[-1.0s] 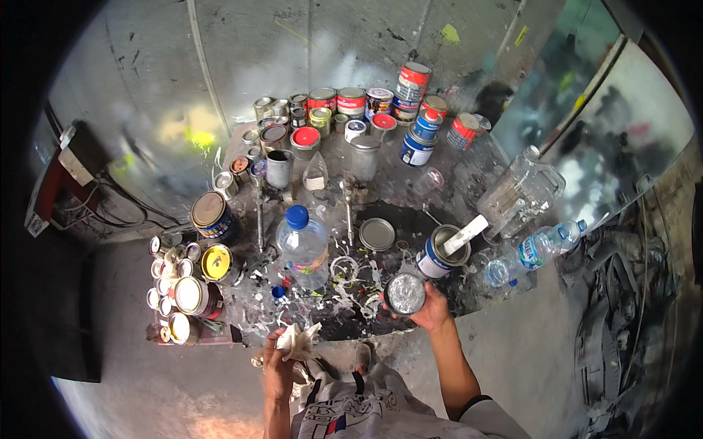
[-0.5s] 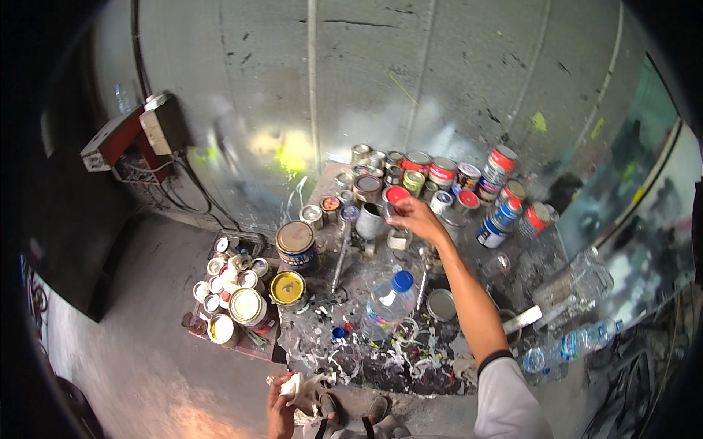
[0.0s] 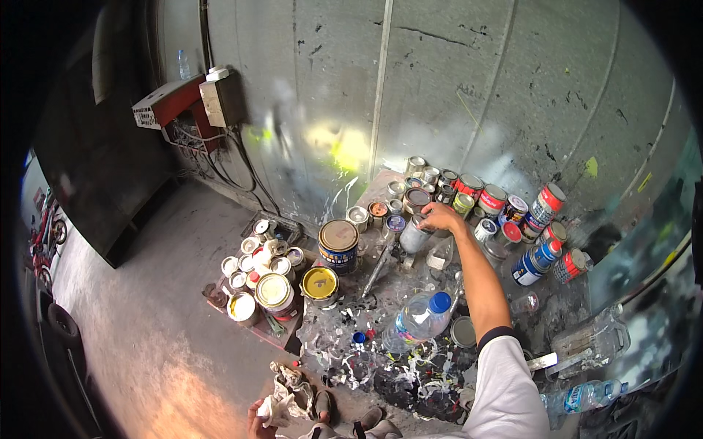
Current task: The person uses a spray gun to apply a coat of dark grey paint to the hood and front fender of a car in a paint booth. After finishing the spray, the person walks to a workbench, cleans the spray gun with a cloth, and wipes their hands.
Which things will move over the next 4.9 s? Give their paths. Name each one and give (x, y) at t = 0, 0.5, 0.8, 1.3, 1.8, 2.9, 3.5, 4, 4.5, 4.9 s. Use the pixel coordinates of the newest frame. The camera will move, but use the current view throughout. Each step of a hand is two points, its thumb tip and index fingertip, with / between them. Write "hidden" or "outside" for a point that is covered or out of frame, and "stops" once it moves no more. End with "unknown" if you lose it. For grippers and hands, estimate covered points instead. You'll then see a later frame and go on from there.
white cloth rag: (271, 410) (305, 407) (374, 409) (400, 407) outside outside (358, 438) (366, 429) (349, 429) (363, 425)
left hand: (263, 415)/(263, 401) (287, 410)/(296, 393) (366, 400)/(387, 390) (339, 436)/(373, 421) outside/(313, 438) outside outside outside/(365, 437) (342, 438)/(356, 431) outside/(366, 437)
right hand: (419, 228)/(425, 213) (498, 257)/(493, 250) (378, 412)/(398, 383) (397, 417)/(396, 402) outside outside outside/(387, 430) outside/(403, 430) outside/(378, 438) outside/(349, 436)

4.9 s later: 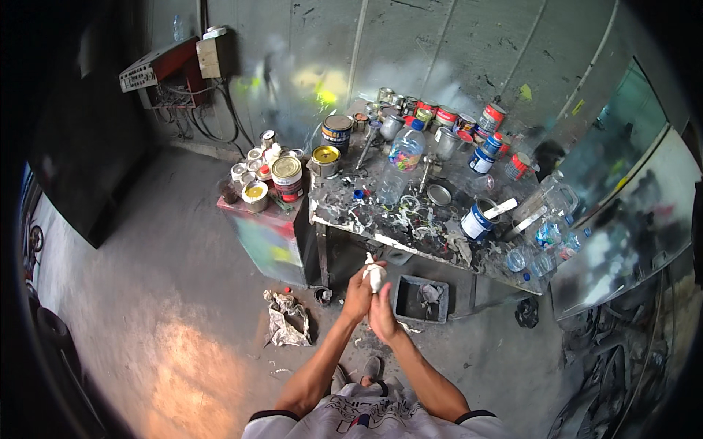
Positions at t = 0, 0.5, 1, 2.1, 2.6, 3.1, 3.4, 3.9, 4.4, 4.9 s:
white cloth rag: (375, 274) (360, 262) (379, 248) (391, 273) (398, 297) (356, 251) (339, 197) (361, 201) stops
left hand: (374, 275)/(383, 266) (360, 260)/(370, 252) (371, 251)/(375, 236) (377, 284)/(394, 277) (396, 304)/(399, 289) (348, 246)/(356, 242) (320, 194)/(322, 196) (335, 297)/(327, 295) (406, 341)/(393, 334) (411, 363)/(406, 362)
right hand: (394, 282)/(367, 273) (420, 269)/(373, 261) (374, 283)/(372, 264) (386, 285)/(390, 269) (414, 298)/(402, 286) (383, 320)/(388, 307) (408, 353)/(418, 343) outside/(443, 438) outside outside

